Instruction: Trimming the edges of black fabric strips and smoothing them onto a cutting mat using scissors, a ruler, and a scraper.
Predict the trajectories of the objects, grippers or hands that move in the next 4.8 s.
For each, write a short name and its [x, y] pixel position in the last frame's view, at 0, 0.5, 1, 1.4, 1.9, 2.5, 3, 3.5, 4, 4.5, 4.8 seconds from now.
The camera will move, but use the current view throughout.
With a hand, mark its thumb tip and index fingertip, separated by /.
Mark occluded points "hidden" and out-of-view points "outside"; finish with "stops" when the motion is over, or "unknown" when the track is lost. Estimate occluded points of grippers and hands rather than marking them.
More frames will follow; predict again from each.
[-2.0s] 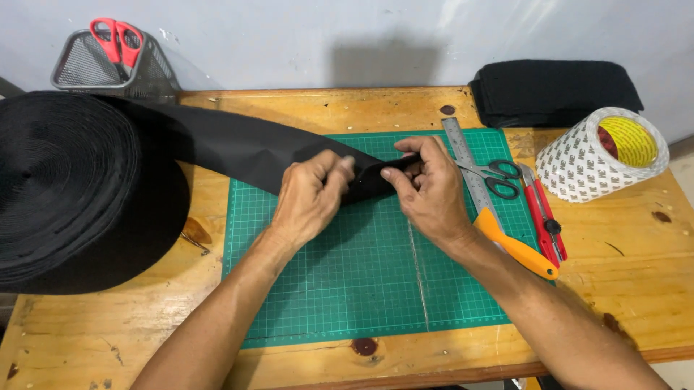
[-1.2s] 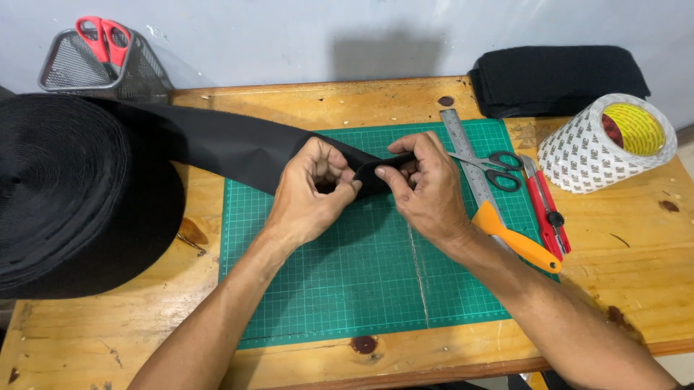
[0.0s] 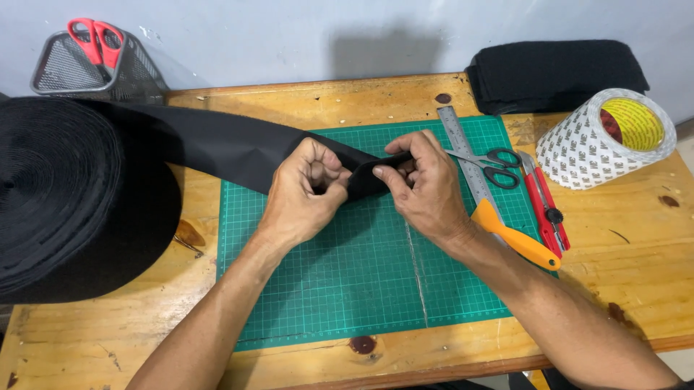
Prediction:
black fabric strip (free end of the roll): [264, 154] [349, 180] [331, 185] [339, 193] [337, 216] [352, 224] [354, 224] [359, 240] [346, 200] [417, 183] [427, 199]
large roll of black fabric: [67, 197] [67, 197] [67, 197] [67, 197] [67, 197] [67, 197] [67, 197] [67, 197] outside outside [43, 206]
left hand: [343, 182]/[340, 169] [326, 180]/[327, 146] [271, 145]/[252, 95] [256, 148]/[242, 149] [261, 192]/[228, 208] [258, 221]/[240, 216] [262, 219]/[244, 208] [290, 192]/[246, 164] [141, 216]/[144, 178] [121, 230]/[61, 206] [295, 225]/[276, 193]
right hand: [379, 167]/[390, 153] [411, 218]/[393, 222] [423, 238]/[416, 242] [441, 241]/[437, 245] [447, 237]/[435, 241] [457, 255]/[442, 250] [438, 280]/[447, 243] [457, 270]/[438, 248] [473, 247]/[486, 268] [587, 247]/[580, 242] [588, 262]/[579, 249]

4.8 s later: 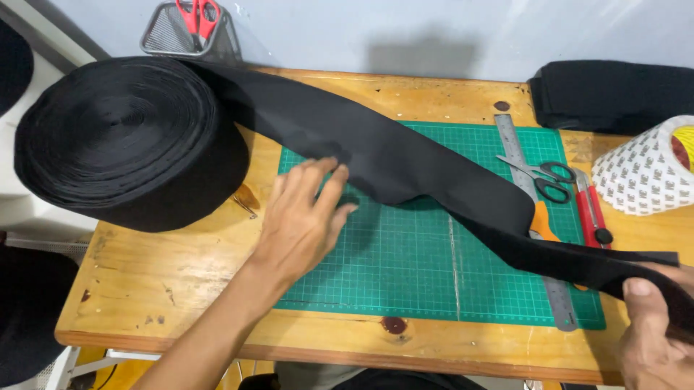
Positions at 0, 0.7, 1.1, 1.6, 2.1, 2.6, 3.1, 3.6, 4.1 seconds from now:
black fabric strip (free end of the roll): [477, 200] [428, 255] [401, 255] [391, 251] [393, 252] [378, 254] [358, 256] stops
left hand: [352, 203]/[344, 169] [324, 213]/[324, 221] [289, 230]/[288, 235] [275, 289]/[287, 236] [290, 281]/[289, 243] [266, 278]/[268, 240] [268, 264]/[221, 242] [257, 263]/[236, 241] [246, 254]/[239, 232]
right hand: [643, 284]/[633, 271] [550, 305]/[561, 296] [532, 294]/[524, 296] [525, 301]/[498, 276] [514, 305]/[513, 289] [487, 294]/[487, 284] [462, 286]/[466, 270] [457, 288]/[458, 278] [449, 288]/[450, 275]

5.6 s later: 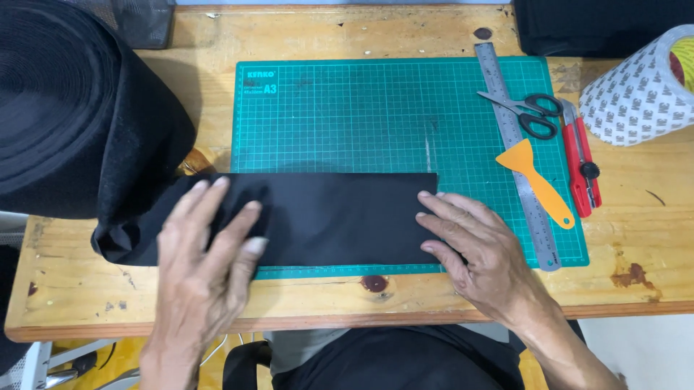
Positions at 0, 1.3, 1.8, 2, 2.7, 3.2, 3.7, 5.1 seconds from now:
black fabric strip (free end of the roll): [320, 219] [333, 223] [336, 218] [340, 212] [331, 212] [325, 217] [320, 216] [325, 218]
left hand: [258, 241]/[255, 209] [277, 281]/[250, 192] [254, 265]/[238, 210] [257, 259]/[238, 167] [168, 213]/[183, 242] [215, 249]/[234, 229] [256, 246]/[218, 218] [251, 246]/[222, 225]
right hand: [422, 245]/[419, 214] [431, 239]/[428, 199] [465, 207]/[483, 168] [470, 191]/[462, 171] [468, 206]/[449, 218] [447, 234]/[429, 230] [449, 230]/[427, 217] [437, 244]/[427, 222]

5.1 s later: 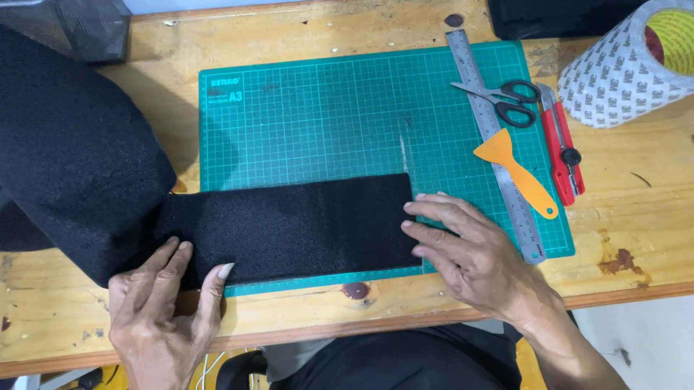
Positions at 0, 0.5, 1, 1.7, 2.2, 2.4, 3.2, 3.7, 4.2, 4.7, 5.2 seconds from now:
left hand: [225, 265]/[191, 247] [235, 291]/[236, 234] [355, 265]/[365, 210] [356, 264]/[366, 208] [368, 262]/[380, 220] [371, 266]/[390, 209] [380, 269]/[394, 212] [366, 264]/[377, 207] [288, 244]/[292, 197] [285, 245]/[293, 196] [292, 260]/[327, 244]
right hand: [415, 249]/[403, 228] [398, 267]/[402, 232] [403, 268]/[399, 230] [422, 251]/[404, 235] [407, 266]/[399, 234] [379, 286]/[381, 232] [420, 244]/[412, 227] [406, 255]/[395, 242] [400, 277]/[397, 240] [402, 269]/[396, 239] [384, 260]/[395, 240]

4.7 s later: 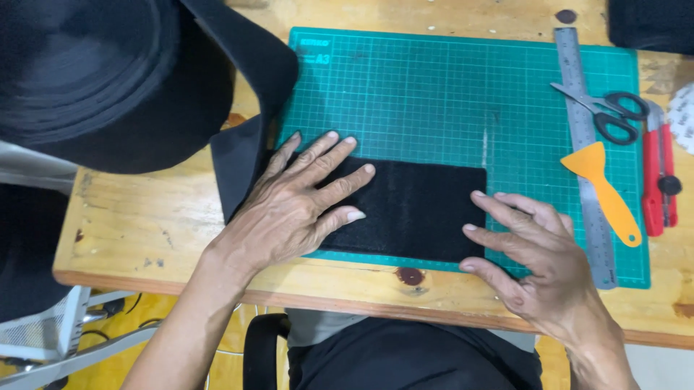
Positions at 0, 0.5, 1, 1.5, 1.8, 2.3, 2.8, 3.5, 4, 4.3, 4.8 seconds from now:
left hand: [355, 215]/[372, 168] [364, 231]/[398, 223] [403, 254]/[399, 222] [400, 252]/[401, 220] [400, 247]/[420, 208] [399, 247]/[421, 210] [399, 248]/[421, 207] [383, 241]/[412, 206] [312, 226]/[309, 200] [295, 226]/[304, 200] [291, 228]/[303, 210]
right hand: [463, 264]/[465, 232] [449, 251]/[466, 233] [482, 242]/[480, 220] [426, 282]/[433, 217] [478, 246]/[457, 210] [465, 235]/[456, 210] [452, 240]/[456, 207] [413, 236]/[458, 226] stops

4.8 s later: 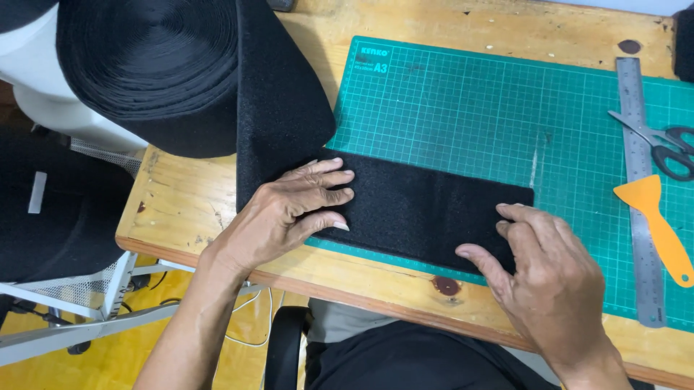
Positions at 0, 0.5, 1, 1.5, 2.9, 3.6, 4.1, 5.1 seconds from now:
left hand: [340, 224]/[352, 208] [348, 230]/[357, 197] [353, 231]/[359, 196] [370, 242]/[355, 199] [294, 218]/[309, 218] [301, 231]/[316, 213] [301, 231]/[317, 216] [290, 235]/[303, 238]
right hand: [458, 250]/[502, 238] [504, 259]/[500, 234] [503, 267]/[497, 232] [492, 269]/[498, 235] [514, 269]/[499, 246] stops

